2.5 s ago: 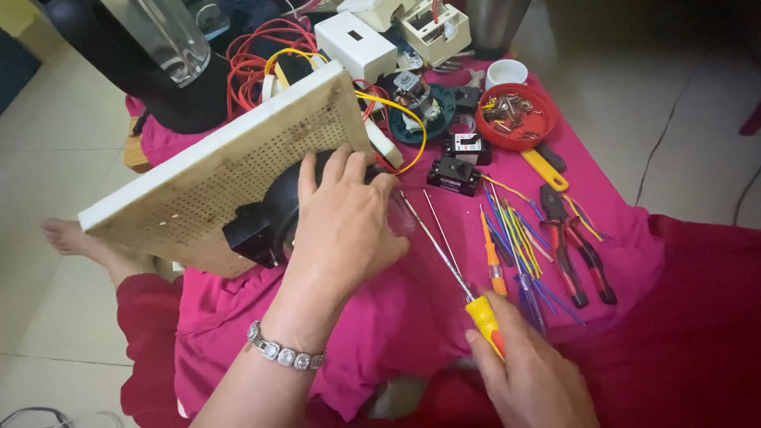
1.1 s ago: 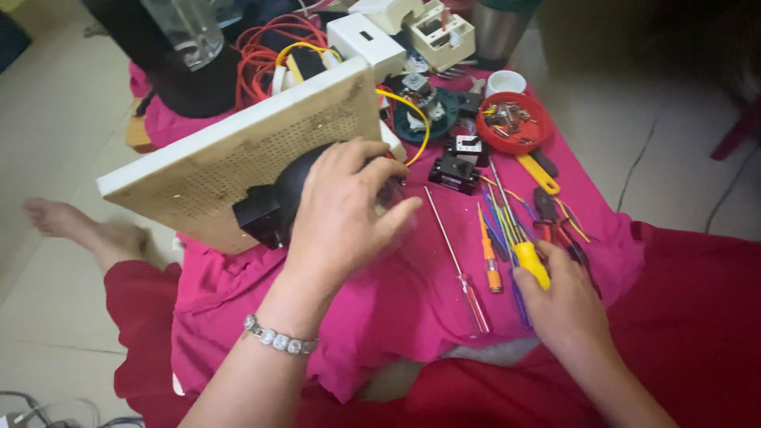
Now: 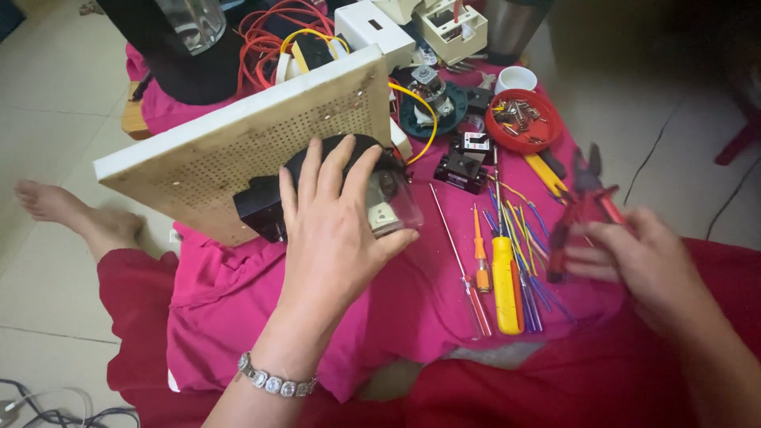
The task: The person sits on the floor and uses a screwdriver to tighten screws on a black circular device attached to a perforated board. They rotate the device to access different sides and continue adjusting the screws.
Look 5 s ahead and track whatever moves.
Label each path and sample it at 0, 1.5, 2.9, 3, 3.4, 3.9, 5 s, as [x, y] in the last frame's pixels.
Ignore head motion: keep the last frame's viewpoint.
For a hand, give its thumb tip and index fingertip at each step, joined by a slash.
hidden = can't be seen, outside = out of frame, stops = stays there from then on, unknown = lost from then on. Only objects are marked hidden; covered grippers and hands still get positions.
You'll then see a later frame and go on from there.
red and black pliers: [589, 208] [435, 227] [438, 225] [438, 225] [449, 220] [443, 232] [441, 227]
right hand: [599, 227]/[598, 228] [447, 256]/[446, 259] [452, 260]/[448, 225] [452, 259]/[454, 221] [475, 252]/[468, 203] [446, 258]/[432, 246] [445, 249]/[426, 218]

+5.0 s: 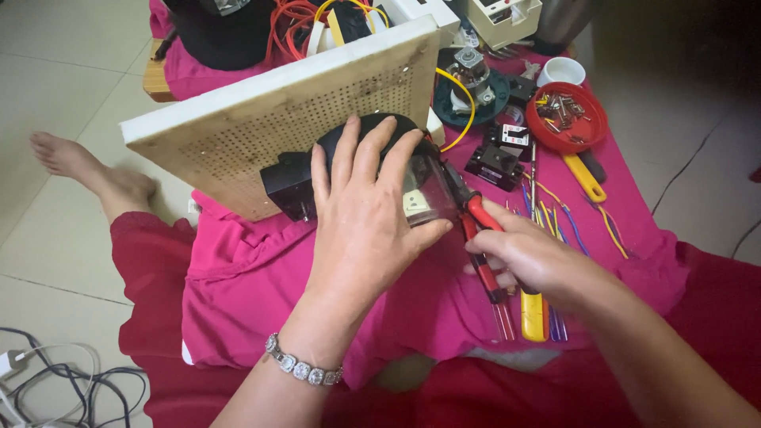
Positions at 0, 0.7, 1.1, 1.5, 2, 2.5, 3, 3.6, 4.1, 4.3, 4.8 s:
perforated board with black round meter: [306, 126] [306, 125] [306, 125] [307, 127] [310, 124] [319, 118] [322, 119] [316, 127] [319, 119] stops
red and black pliers: [478, 220] [485, 223] [482, 221] [478, 206] [515, 202] [622, 229] [612, 238] [631, 252] stops
thin red-handled screwdriver: [502, 315] [502, 315] [502, 315] [502, 315] [502, 315] [502, 315] [502, 315] [502, 315] [566, 255] [557, 305] [569, 293]
left hand: [441, 228]/[414, 132] [441, 229]/[414, 131] [441, 227]/[414, 131] [441, 226]/[416, 131] [443, 222]/[415, 128] [444, 227]/[426, 132] [449, 223]/[426, 129] [449, 223]/[425, 128] [452, 217]/[426, 121] [447, 209]/[427, 116] [451, 214]/[439, 118]
right hand: [477, 243]/[457, 208] [484, 234]/[470, 243] [478, 238]/[473, 237] [483, 234]/[494, 218] [516, 230]/[526, 202] [610, 253]/[637, 239] [609, 249]/[627, 232] [515, 270]/[532, 252] [537, 252]/[525, 248] [526, 312]/[513, 255] [529, 298]/[514, 266]

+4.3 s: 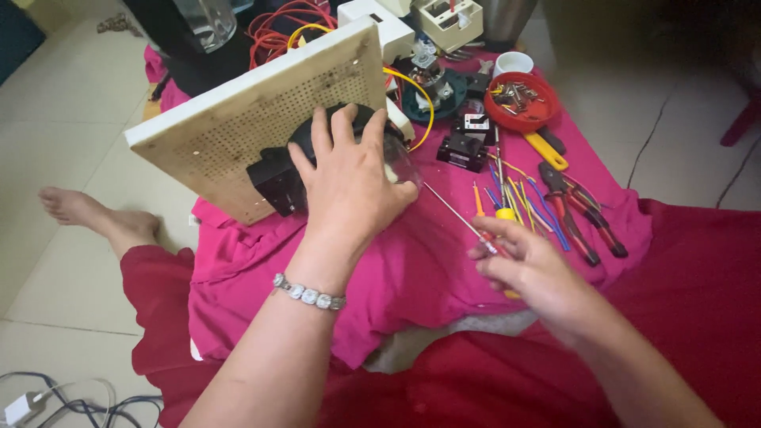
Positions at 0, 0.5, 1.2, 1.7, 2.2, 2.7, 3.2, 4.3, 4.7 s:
thin red-handled screwdriver: [476, 232] [466, 223] [462, 222] [462, 224] [458, 222] [461, 215] [451, 225] [456, 222] [445, 214]
left hand: [405, 189]/[375, 112] [411, 193]/[386, 113] [409, 192]/[384, 113] [409, 192]/[391, 114] [409, 193]/[406, 133] [409, 190]/[406, 133] [408, 194]/[404, 139] [404, 166]/[389, 135] [412, 189]/[369, 122]
right hand: [485, 268]/[472, 224] [486, 255]/[474, 233] [487, 248]/[472, 233] [489, 234]/[453, 224] [467, 250]/[467, 230] [470, 242]/[473, 214] [455, 254]/[435, 231] [450, 253]/[449, 239] [428, 246]/[438, 224]

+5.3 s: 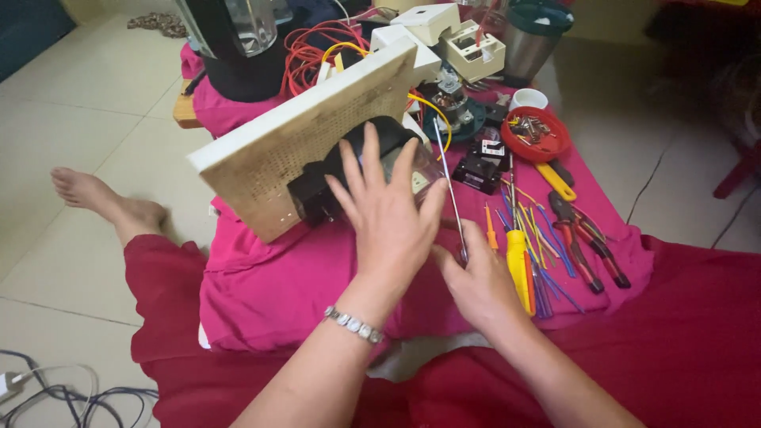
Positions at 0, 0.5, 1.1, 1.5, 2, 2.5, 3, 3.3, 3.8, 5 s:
thin red-handled screwdriver: [457, 214] [468, 226] [407, 296] [396, 296] [392, 300] [388, 303] [393, 293] stops
left hand: [444, 183]/[412, 143] [367, 230]/[347, 192] [304, 225]/[284, 201] [302, 225]/[294, 220] [299, 235]/[294, 232] [285, 214]/[245, 198] [290, 185]/[276, 181] [311, 215]/[245, 187] [315, 210]/[233, 194] [318, 200]/[235, 193]
right hand: [439, 253]/[446, 225] [457, 259]/[464, 237] [424, 326]/[407, 319] [415, 320]/[396, 321] [411, 316]/[381, 324] [411, 313]/[377, 315] [420, 304]/[378, 299] [407, 312]/[372, 314] [406, 315]/[376, 327] [395, 335]/[374, 305]

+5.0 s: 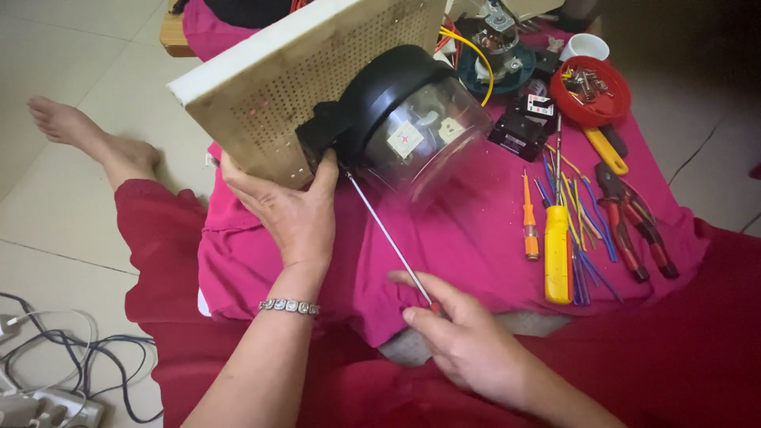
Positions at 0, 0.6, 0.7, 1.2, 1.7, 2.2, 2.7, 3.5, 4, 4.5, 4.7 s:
thin red-handled screwdriver: [410, 271] [412, 269] [410, 270] [425, 266] [415, 274] [408, 255] [407, 275] [410, 273] [415, 272] [421, 262] [415, 276]
right hand: [412, 318]/[388, 282] [425, 294]/[393, 270] [428, 295]/[389, 267] [431, 296]/[425, 249] [414, 310]/[406, 253] [420, 301]/[414, 240] [429, 302]/[392, 269] [429, 297]/[397, 263] [425, 295]/[397, 267] [424, 300]/[424, 238] [425, 294]/[390, 264]

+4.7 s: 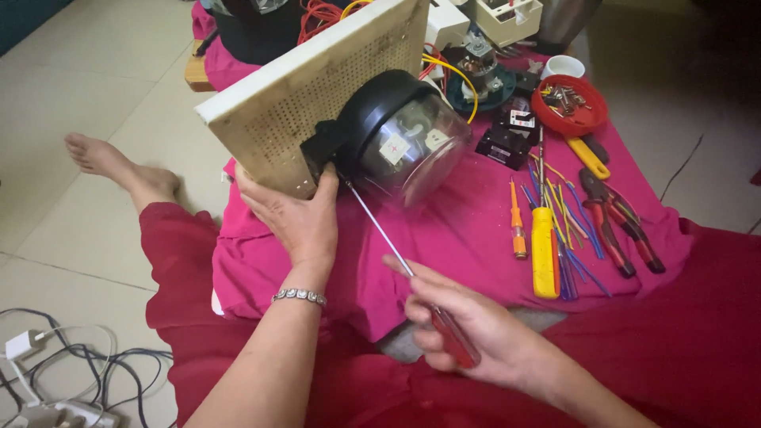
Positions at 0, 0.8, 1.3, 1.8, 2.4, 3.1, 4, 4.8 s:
right hand: [416, 283]/[386, 260] [417, 288]/[383, 264] [423, 289]/[392, 262] [431, 287]/[398, 262] [438, 281]/[409, 260] [423, 290]/[411, 257] [442, 282]/[414, 260] [429, 291]/[419, 251]

